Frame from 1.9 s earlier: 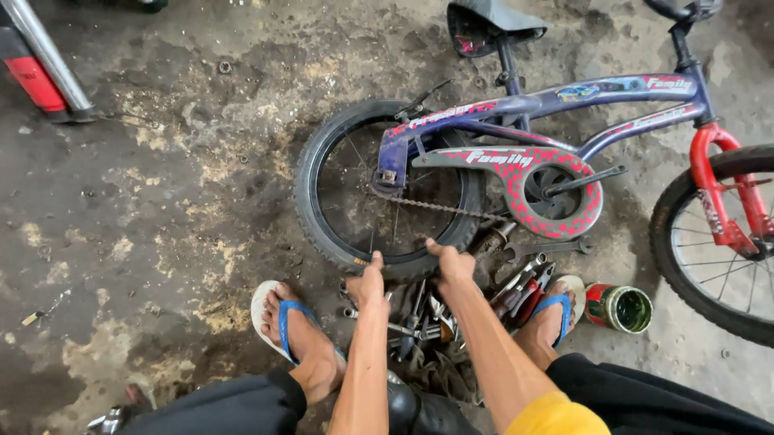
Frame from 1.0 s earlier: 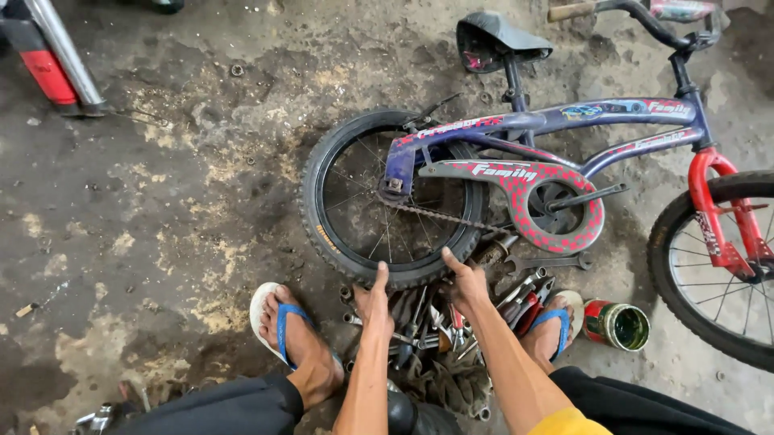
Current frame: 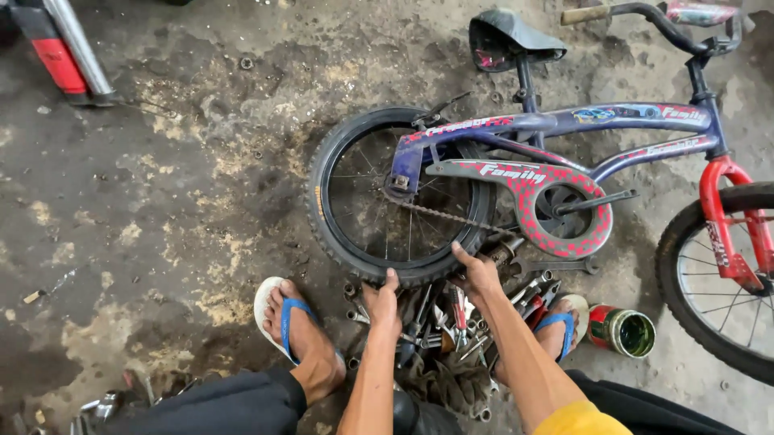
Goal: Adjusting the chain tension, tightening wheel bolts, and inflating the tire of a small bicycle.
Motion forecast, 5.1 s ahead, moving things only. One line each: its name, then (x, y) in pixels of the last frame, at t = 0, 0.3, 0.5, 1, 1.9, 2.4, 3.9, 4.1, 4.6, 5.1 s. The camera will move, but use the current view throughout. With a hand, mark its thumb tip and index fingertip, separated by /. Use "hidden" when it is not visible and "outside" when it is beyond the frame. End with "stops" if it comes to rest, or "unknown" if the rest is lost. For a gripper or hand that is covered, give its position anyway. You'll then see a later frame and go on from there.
left hand: (389, 273)/(370, 276) (350, 260)/(336, 275) (373, 252)/(349, 271) (371, 262)/(353, 271) (334, 248)/(333, 266) (329, 244)/(333, 261) (350, 242)/(350, 255) (350, 241)/(347, 255) (352, 245)/(337, 263) (357, 246)/(349, 259)
right hand: (456, 241)/(464, 246) (416, 267)/(422, 279) (445, 256)/(435, 268) (448, 253)/(449, 255) (420, 267)/(427, 244) (405, 246)/(413, 241) (449, 241)/(493, 240) (452, 244)/(495, 237) (454, 248)/(500, 237) (460, 238)/(498, 232)

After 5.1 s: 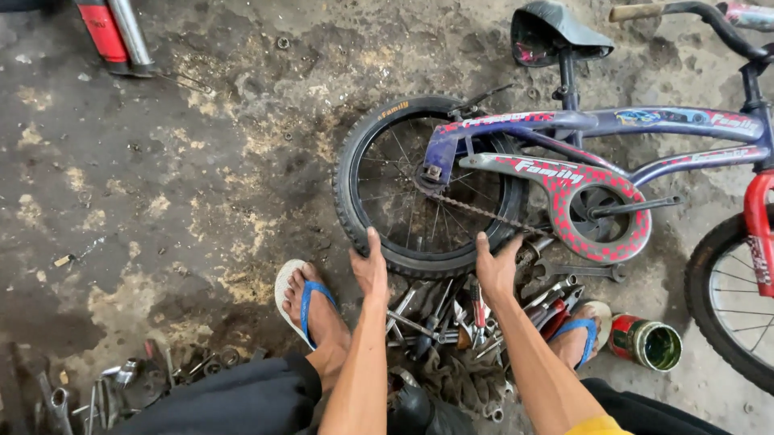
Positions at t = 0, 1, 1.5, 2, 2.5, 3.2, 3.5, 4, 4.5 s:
small bicycle's rear wheel: (429, 187) (421, 182) (426, 186) (426, 185) (430, 185) (432, 184) (426, 185) (418, 179) (456, 144)
left hand: (374, 229)/(361, 241) (411, 253)/(405, 264) (417, 260)/(409, 265) (417, 260)/(409, 264) (420, 267)/(412, 266) (424, 265)/(409, 260) (394, 246)/(380, 259) (358, 230)/(351, 242) (243, 149)/(241, 152)
right hand: (479, 235)/(517, 234) (420, 253)/(411, 234) (418, 253)/(425, 251) (419, 261)/(422, 257) (421, 245)/(422, 246) (423, 239)/(422, 235) (441, 234)/(432, 227) (456, 294)/(453, 287) (468, 338)/(464, 327)

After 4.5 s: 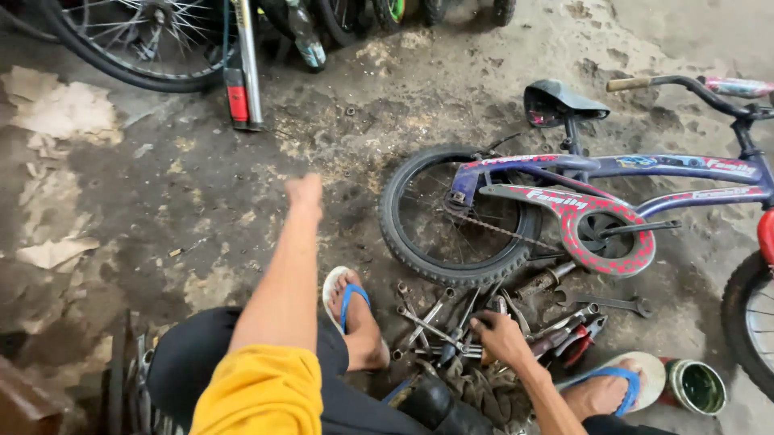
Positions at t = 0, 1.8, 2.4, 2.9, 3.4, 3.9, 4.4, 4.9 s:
silver and red floor pump: (247, 66) (247, 66) outside outside outside (420, 202) (413, 325) (478, 306)
teal pump hose: (226, 34) (226, 34) (226, 34) outside (333, 21) (477, 191) (454, 336) (458, 322)
left hand: (312, 176)/(310, 181) (201, 21)/(203, 19) outside outside outside/(288, 2) (395, 100)/(402, 128) (370, 172)/(383, 190) (372, 152)/(371, 168)

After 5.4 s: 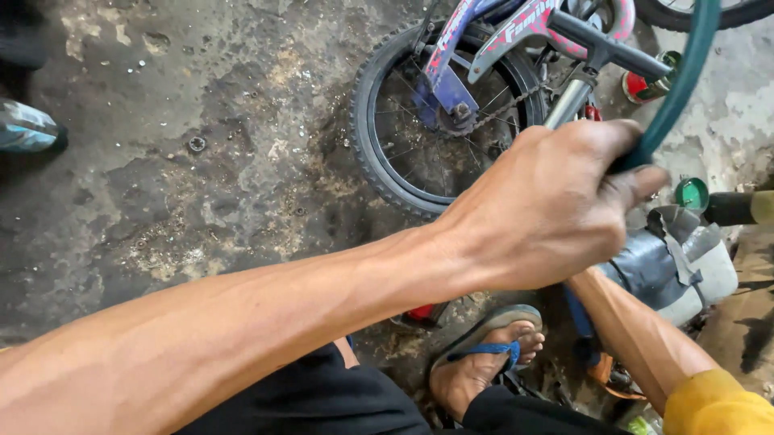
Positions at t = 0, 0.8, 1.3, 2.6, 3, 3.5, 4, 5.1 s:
small bicycle's rear wheel: (450, 118) (450, 118) (450, 118) (426, 112) (409, 119) (406, 119) (407, 116) (416, 115)
silver and red floor pump: (568, 109) (649, 249) (609, 352) (532, 323) stops
teal pump hose: (671, 109) (586, 113) (543, 144) (478, 237) (483, 239) (482, 243) (486, 251) (494, 235)
left hand: (662, 176)/(659, 184) (593, 161)/(577, 198) (560, 156)/(551, 186) (368, 178)/(360, 189) (388, 193)/(378, 202) (394, 194)/(388, 200) stops
right hand: (502, 281)/(508, 262) (537, 281)/(554, 260) (541, 377)/(525, 325) (415, 153)/(411, 152) (418, 170)/(408, 163) (412, 175)/(404, 167) (408, 187)/(406, 185) (408, 173)/(406, 153)

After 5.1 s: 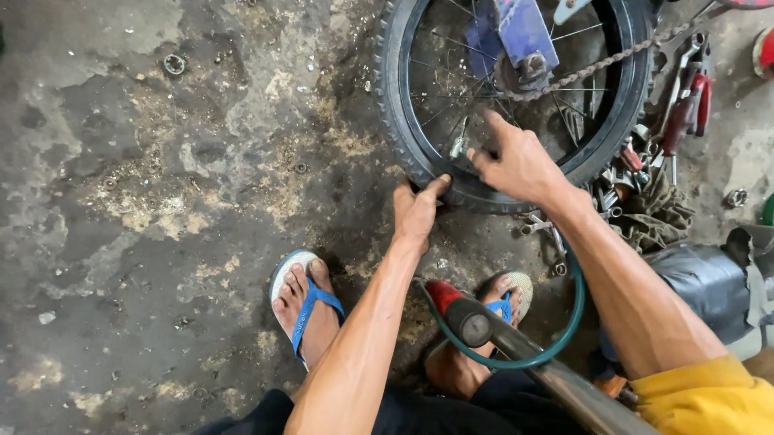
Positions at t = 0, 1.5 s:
right hand: (476, 156)/(481, 126) (469, 173)/(484, 131)

